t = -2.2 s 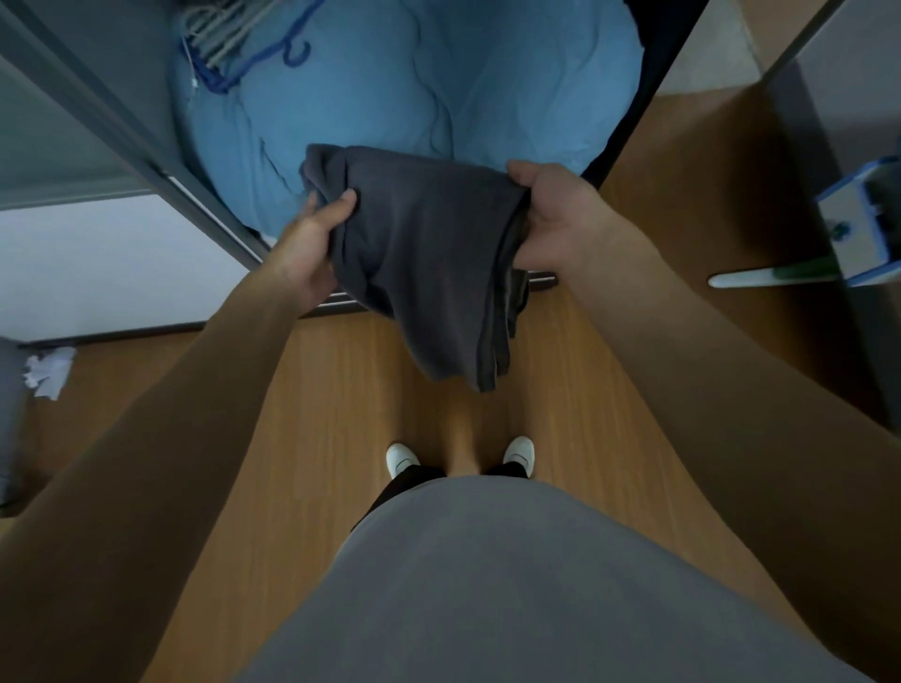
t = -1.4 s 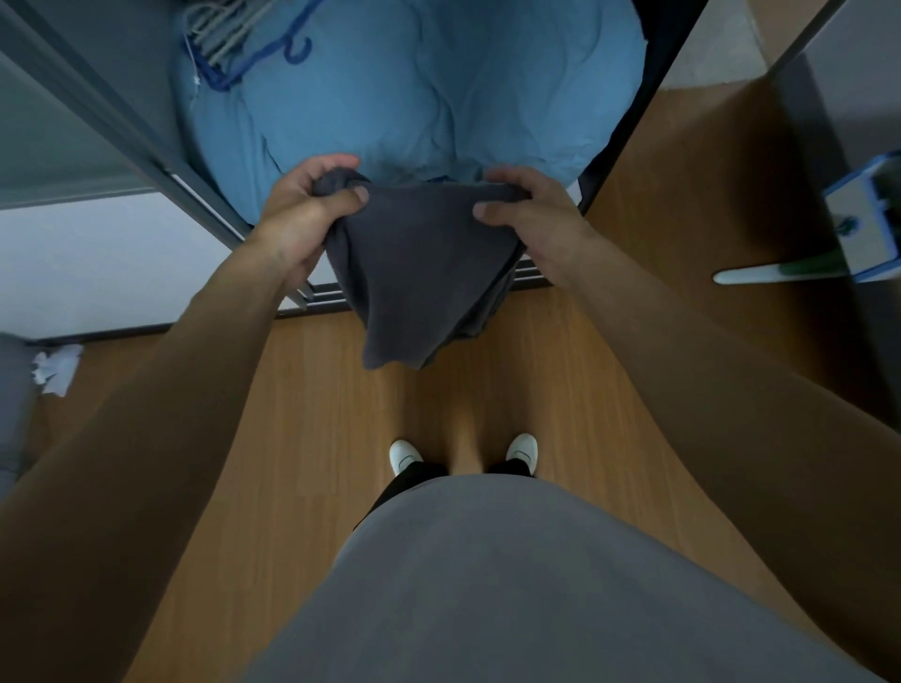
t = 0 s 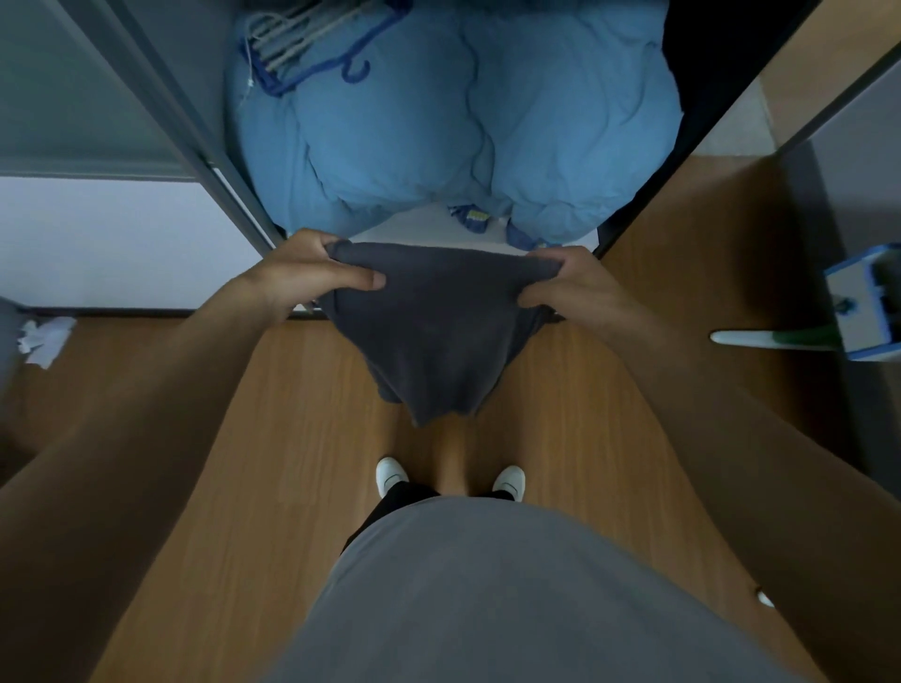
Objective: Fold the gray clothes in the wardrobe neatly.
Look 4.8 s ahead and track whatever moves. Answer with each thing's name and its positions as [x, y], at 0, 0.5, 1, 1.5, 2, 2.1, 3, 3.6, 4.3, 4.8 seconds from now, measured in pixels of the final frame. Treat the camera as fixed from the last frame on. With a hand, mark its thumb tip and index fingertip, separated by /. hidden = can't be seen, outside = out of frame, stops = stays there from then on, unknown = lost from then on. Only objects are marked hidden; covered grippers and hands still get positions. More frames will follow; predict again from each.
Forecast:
gray garment: [439, 321] [490, 305] [521, 276] [435, 308] [360, 343] [354, 344] [287, 249] outside outside outside
left hand: [387, 288]/[377, 273] [417, 286]/[431, 271] [444, 216]/[482, 229] [338, 203]/[378, 223] [251, 272]/[328, 296] [296, 323]/[322, 308] [228, 215]/[248, 191] outside outside outside
right hand: [518, 305]/[516, 292] [564, 243]/[545, 234] [701, 178]/[617, 174] [497, 294]/[476, 277] [427, 284]/[392, 278] [419, 286]/[396, 285] [385, 252]/[395, 277] outside outside outside

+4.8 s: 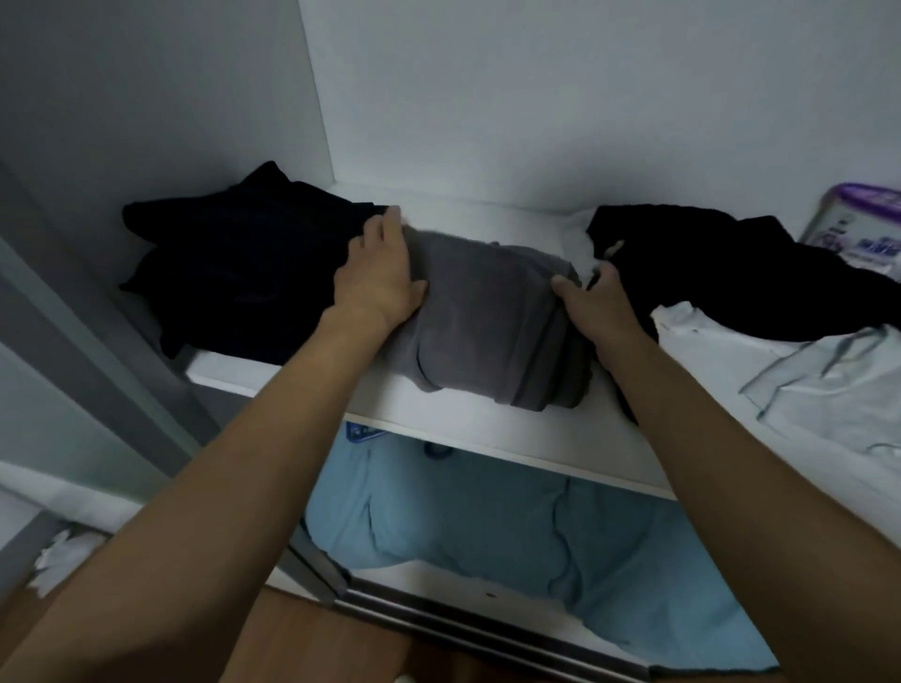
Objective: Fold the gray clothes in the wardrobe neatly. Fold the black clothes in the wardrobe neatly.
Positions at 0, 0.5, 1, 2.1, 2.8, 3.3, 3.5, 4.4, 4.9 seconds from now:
gray garment: [486, 321] [475, 317] [466, 314] stops
black garment: [732, 270] [732, 270] [732, 270] [827, 231] [615, 624] outside outside outside outside
left hand: [430, 284]/[396, 217] [475, 307]/[465, 280] [577, 287]/[587, 264] [819, 199]/[822, 191] [508, 518]/[525, 561] outside outside outside outside
right hand: [551, 278]/[583, 265] [525, 311]/[541, 284] [749, 307]/[732, 298] [900, 304]/[893, 275] [740, 548]/[721, 527] outside outside outside outside

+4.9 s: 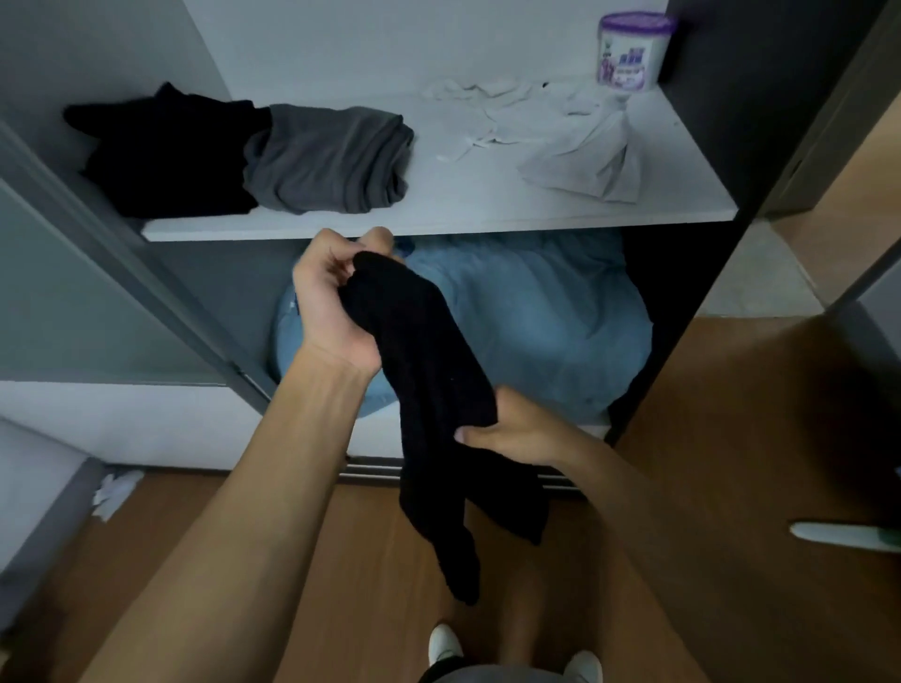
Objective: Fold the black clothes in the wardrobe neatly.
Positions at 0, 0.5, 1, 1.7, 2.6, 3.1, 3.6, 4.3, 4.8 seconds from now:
black garment: [439, 408] [485, 431] [413, 404] [420, 428] [506, 392] [469, 419] [465, 468] [460, 488] [479, 505]
left hand: [370, 251]/[354, 269] [342, 327]/[357, 342] [373, 309]/[362, 307] [306, 270]/[302, 262] [458, 372]/[465, 388] [412, 341]/[405, 348] [347, 391]/[359, 401] [383, 437]/[369, 455] [421, 436]/[423, 455]
right hand: [453, 428]/[456, 419] [485, 358]/[475, 355] [556, 278]/[536, 276] [483, 408]/[472, 399] [562, 301]/[546, 281] [575, 338]/[583, 367] [544, 408]/[526, 411] [568, 457]/[565, 448] [577, 434]/[576, 434]

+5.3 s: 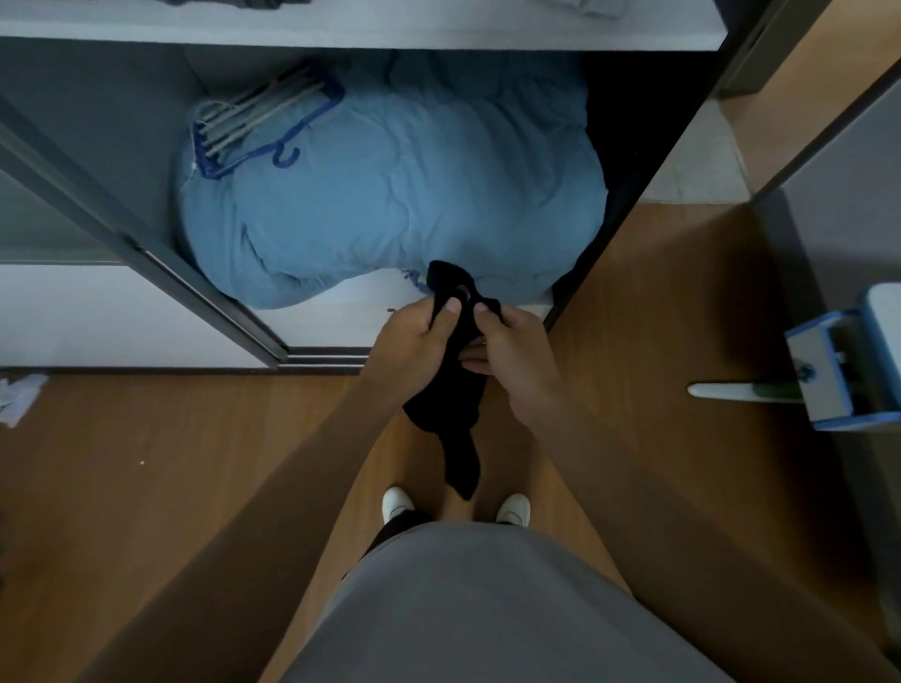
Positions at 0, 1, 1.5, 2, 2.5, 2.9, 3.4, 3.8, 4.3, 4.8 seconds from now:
black garment: [453, 377] [458, 404] [469, 386] [476, 367] [453, 376] [431, 350] [432, 348] [430, 354] [463, 358] [441, 356]
left hand: [450, 299]/[457, 324] [443, 336]/[468, 341] [433, 332]/[435, 318] [443, 358]/[430, 358] [379, 323]/[385, 336] [363, 314]/[356, 320] [378, 301]/[391, 315] [380, 305]/[383, 320] [385, 355]/[392, 362] [337, 377]/[357, 372]
right hand: [480, 304]/[463, 313] [465, 334]/[483, 324] [465, 309]/[478, 328] [471, 300]/[480, 307] [509, 308]/[456, 293] [472, 311]/[488, 319] [503, 301]/[473, 279] [494, 293]/[496, 301] [424, 288]/[470, 306] [455, 286]/[449, 288]

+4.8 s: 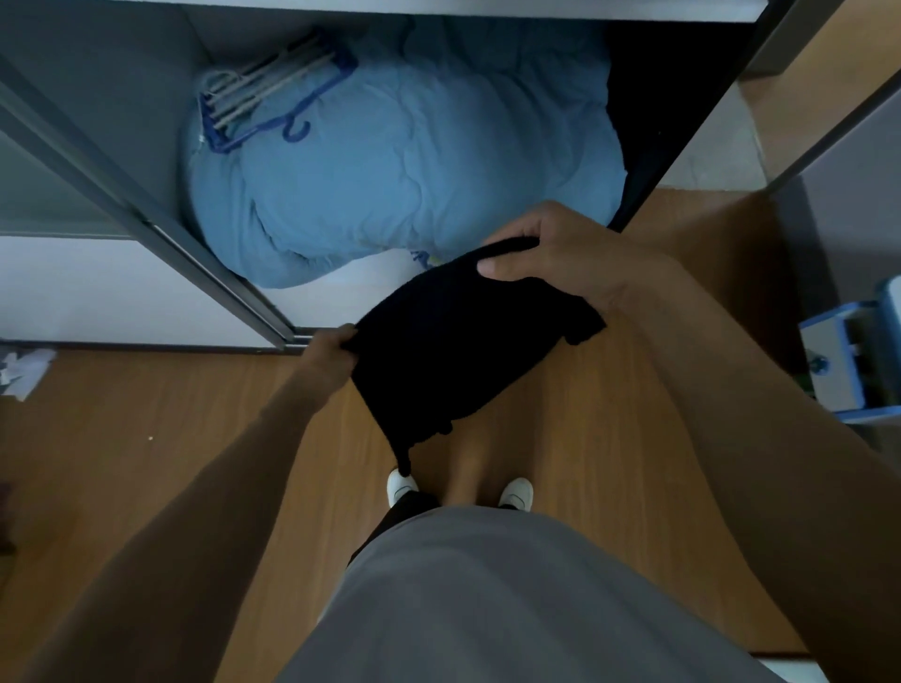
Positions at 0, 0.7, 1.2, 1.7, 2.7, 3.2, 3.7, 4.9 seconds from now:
black garment: [458, 338] [493, 320] [503, 334] [457, 355] [386, 332] [355, 345] [335, 304] [351, 295]
left hand: [350, 358]/[370, 352] [456, 337]/[437, 342] [439, 309]/[436, 310] [337, 353]/[350, 349] [253, 258]/[266, 270] [329, 269]/[347, 266] [291, 249]/[336, 253] [292, 224]/[325, 240]
right hand: [478, 265]/[472, 268] [471, 243]/[460, 247] [477, 259]/[469, 271] [464, 283]/[443, 281] [399, 313]/[418, 312] [320, 273]/[318, 275] [283, 227]/[318, 221] [412, 201]/[401, 220]

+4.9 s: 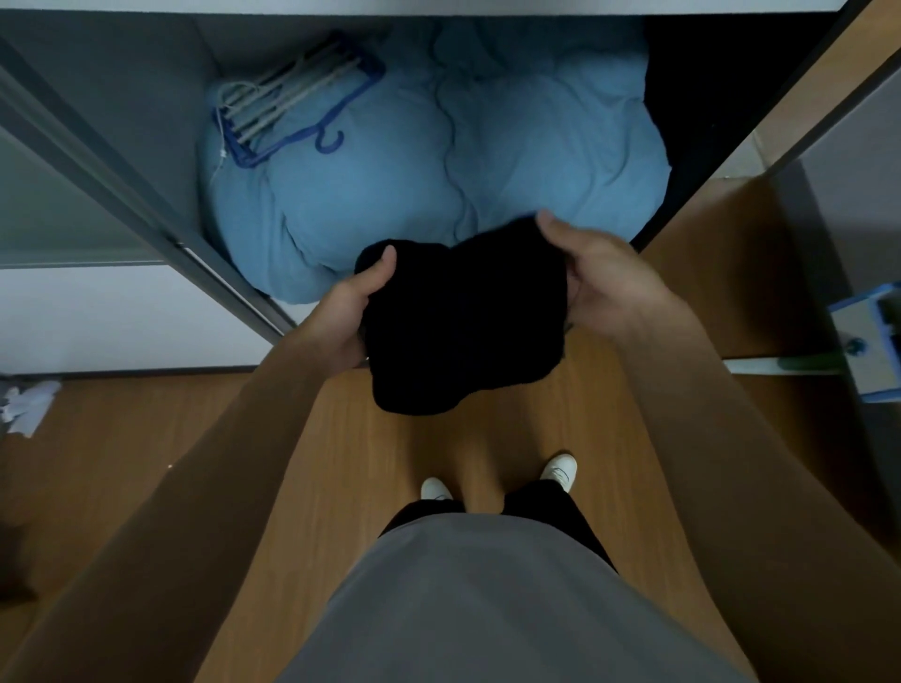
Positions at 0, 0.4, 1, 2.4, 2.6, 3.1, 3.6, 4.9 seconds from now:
black garment: [462, 317] [449, 350] [497, 341] [496, 341] [500, 336] [475, 314] [460, 317] [449, 349]
left hand: [401, 246]/[429, 259] [414, 231]/[456, 259] [454, 308]/[471, 308] [448, 329]/[460, 243] [445, 299]/[450, 262] [423, 291]/[421, 253] [367, 298]/[361, 244] [378, 311]/[385, 293]
right hand: [532, 215]/[512, 235] [481, 312]/[476, 281] [572, 221]/[529, 243] [529, 274]/[520, 274] [529, 274]/[519, 270] [572, 261]/[597, 222] [552, 272]/[545, 264] [497, 269]/[484, 283]

